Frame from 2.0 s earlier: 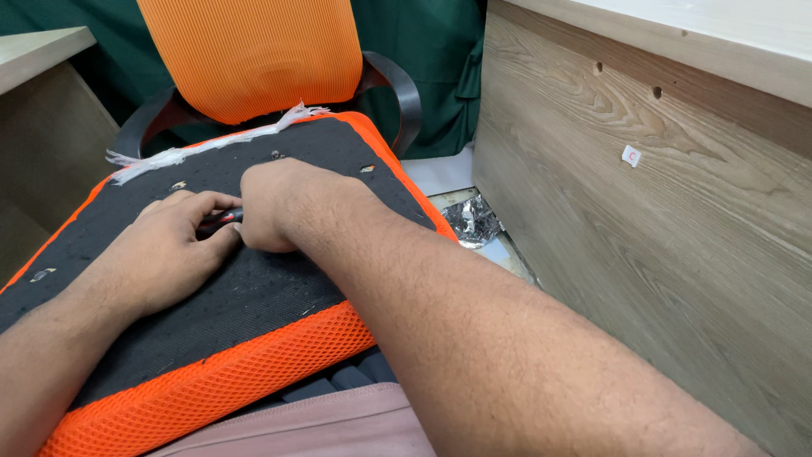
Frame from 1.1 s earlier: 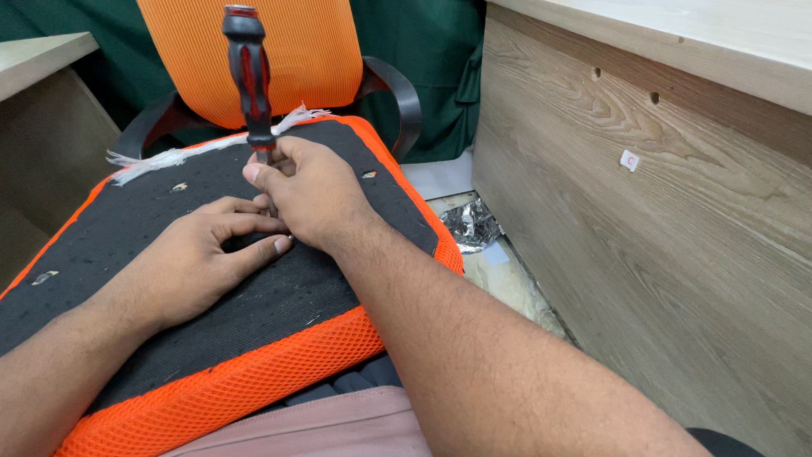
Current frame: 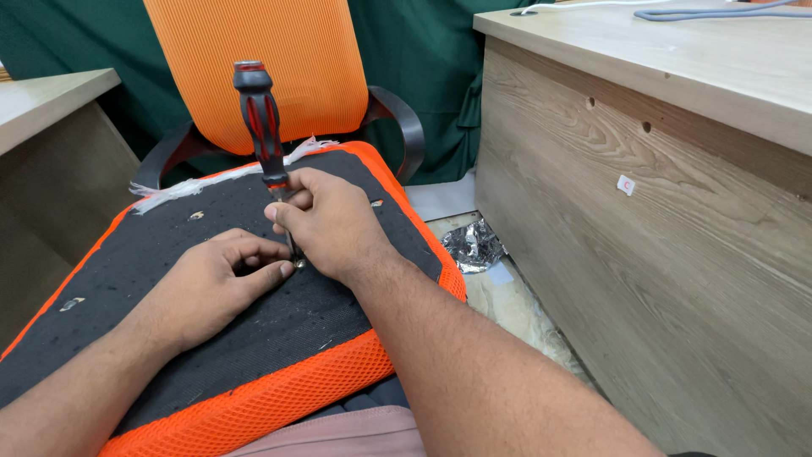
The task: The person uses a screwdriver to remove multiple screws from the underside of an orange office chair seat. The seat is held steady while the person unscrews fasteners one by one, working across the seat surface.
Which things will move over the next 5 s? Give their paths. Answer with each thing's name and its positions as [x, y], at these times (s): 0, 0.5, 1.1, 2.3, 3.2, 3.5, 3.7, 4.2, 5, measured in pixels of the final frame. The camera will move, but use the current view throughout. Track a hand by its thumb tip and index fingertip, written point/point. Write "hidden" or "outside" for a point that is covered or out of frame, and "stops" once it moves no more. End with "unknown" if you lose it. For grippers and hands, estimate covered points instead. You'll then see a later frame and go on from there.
red and black screwdriver: [270, 163] [251, 165] [267, 160] [262, 160] [268, 159] [247, 159] [266, 161] [245, 165] [247, 162]
left hand: [292, 268]/[288, 263] [298, 265]/[289, 270] [300, 264]/[293, 262] [285, 261]/[270, 270] [283, 262]/[271, 269] stops
right hand: [270, 210]/[277, 192] [264, 210]/[273, 179] [276, 208]/[284, 195] [275, 216]/[266, 209] [275, 221]/[264, 216] [277, 225]/[273, 215] [282, 226]/[270, 219] [277, 233]/[270, 225] [276, 226]/[271, 223]

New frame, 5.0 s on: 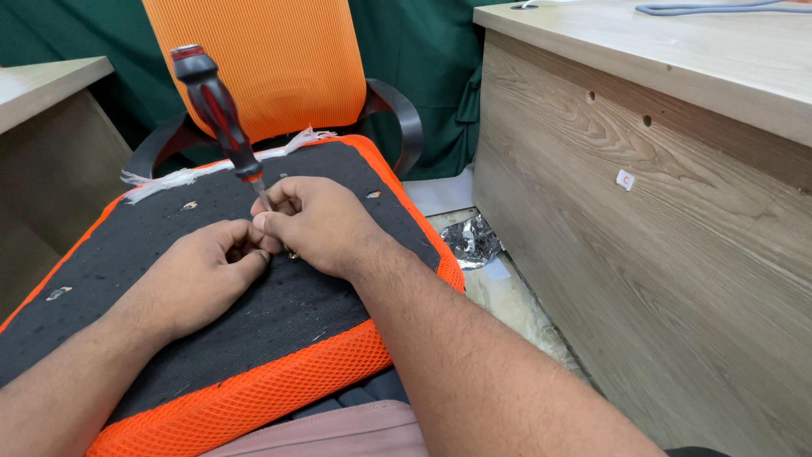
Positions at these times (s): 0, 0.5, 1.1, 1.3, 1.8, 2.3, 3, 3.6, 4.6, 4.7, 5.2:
red and black screwdriver: [239, 151] [240, 150] [223, 162] [205, 176] [261, 147] [265, 145] [296, 131] [307, 124] stops
left hand: [270, 254]/[265, 258] [272, 252]/[265, 259] [274, 251]/[264, 250] [270, 250]/[265, 244] [269, 254]/[265, 258] [268, 254]/[270, 256] [291, 257]/[280, 254] [288, 259]/[276, 254] [310, 251]/[262, 260] [312, 251]/[264, 259] [276, 255]/[250, 270]
right hand: [268, 217]/[263, 215] [271, 221]/[265, 208] [259, 222]/[248, 212] [259, 228]/[259, 219] [274, 217]/[260, 199] [277, 216]/[274, 204] [287, 195]/[285, 182] [292, 188]/[289, 175] [291, 182]/[287, 169] stops

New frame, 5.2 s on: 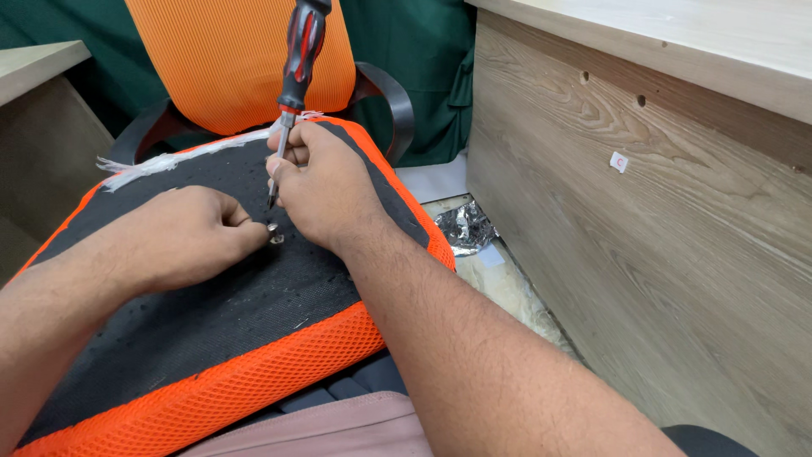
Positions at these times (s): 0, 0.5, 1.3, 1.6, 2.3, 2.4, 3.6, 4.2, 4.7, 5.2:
red and black screwdriver: [292, 98] [290, 99] [290, 99] [294, 97] [296, 97] [299, 97] [326, 99] [332, 96] [323, 99] [323, 96]
silver screw: [273, 230] hidden hidden hidden hidden hidden hidden hidden [213, 239] [213, 239]
left hand: [260, 239]/[234, 255] [275, 239]/[260, 237] [281, 228]/[257, 249] [280, 235]/[255, 248] [287, 227]/[253, 251] [293, 227]/[258, 248] [287, 232]/[263, 236] [225, 256]/[210, 249] [190, 273]/[196, 262] [273, 230]/[263, 228]
right hand: [274, 163]/[272, 148] [271, 165]/[272, 151] [277, 166]/[274, 153] [274, 160]/[274, 149] [275, 160]/[275, 150] [276, 159]/[275, 146] [291, 157]/[294, 147] [295, 148]/[298, 138] [290, 153]/[294, 144] [288, 151]/[290, 144]

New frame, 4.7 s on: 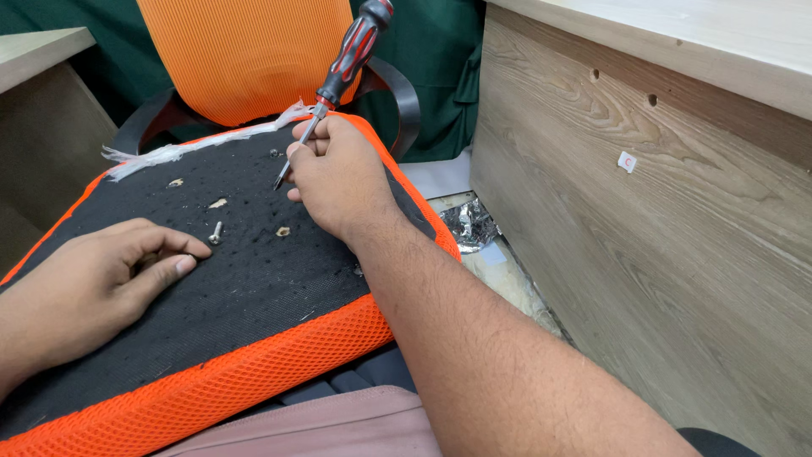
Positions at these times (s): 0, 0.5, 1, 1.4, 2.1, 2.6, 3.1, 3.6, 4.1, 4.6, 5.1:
red and black screwdriver: [330, 93] [330, 89] [323, 89] [322, 92] [312, 95] [258, 112] [245, 114] [259, 113] [253, 111] stops
left hand: [194, 266]/[199, 254] [277, 224]/[267, 222] [289, 228]/[267, 225] [292, 232]/[284, 222] [295, 226]/[275, 228] [282, 219]/[256, 199] [278, 226]/[257, 232] [280, 226]/[254, 238] [280, 225]/[258, 240] stops
right hand: [295, 146]/[299, 138] [293, 144]/[296, 138] [296, 147]/[295, 140] [294, 149]/[294, 140] [291, 154]/[291, 145] [276, 180]/[274, 175] [263, 190]/[265, 175] [257, 184]/[263, 178] [255, 175]/[253, 178] [261, 172]/[253, 172] [268, 171]/[259, 171]

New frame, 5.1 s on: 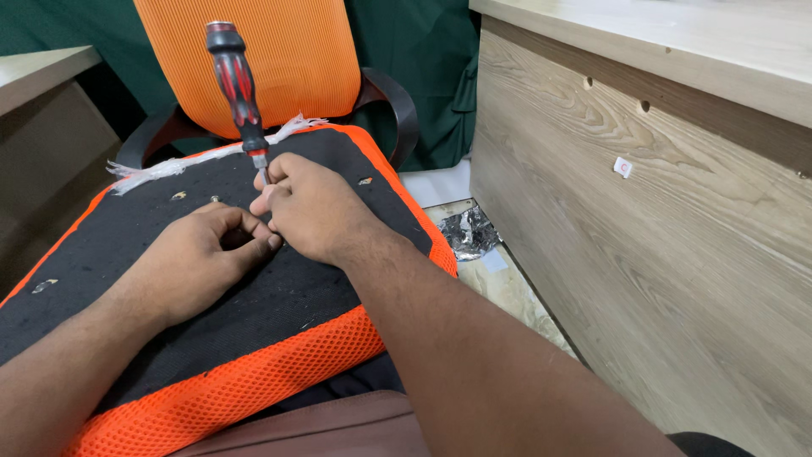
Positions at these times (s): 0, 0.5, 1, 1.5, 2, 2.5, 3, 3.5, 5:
left hand: [280, 241]/[259, 255] [278, 241]/[256, 257] [279, 241]/[259, 255] [263, 247]/[246, 230] [255, 243]/[233, 227] stops
right hand: [266, 185]/[258, 186] [263, 191]/[256, 188] [257, 199]/[261, 192] [264, 202]/[272, 198] [259, 204]/[264, 192] [270, 186]/[250, 181] [266, 194]/[253, 182] [262, 216]/[270, 203] [253, 205]/[251, 195]

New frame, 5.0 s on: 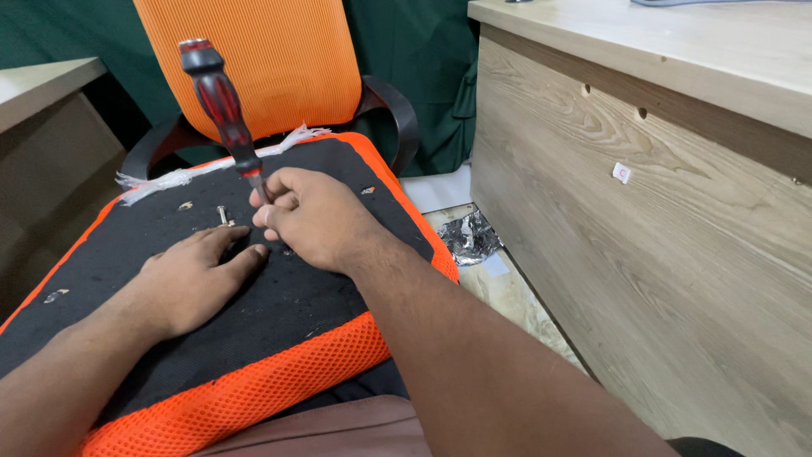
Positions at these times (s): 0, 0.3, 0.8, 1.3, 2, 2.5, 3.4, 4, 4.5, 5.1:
red and black screwdriver: [242, 149] [241, 150] [251, 147] [269, 146] [265, 144] [245, 148] [271, 146] [271, 149] [266, 146] [277, 147]
left hand: [259, 253]/[239, 236] [260, 253]/[240, 232] [260, 254]/[239, 235] [262, 256]/[245, 232] [281, 266]/[274, 262] [279, 267]/[276, 262] [273, 265]/[270, 265] [276, 263]/[273, 259] [275, 263]/[273, 258] [277, 260]/[285, 247]
right hand: [257, 215]/[255, 205] [259, 210]/[261, 206] [260, 205]/[264, 202] [268, 205]/[269, 204] [263, 205]/[269, 215] [263, 212]/[275, 214] [264, 214]/[286, 208] [261, 199]/[269, 211] [267, 213]/[274, 211] [269, 210]/[274, 203]

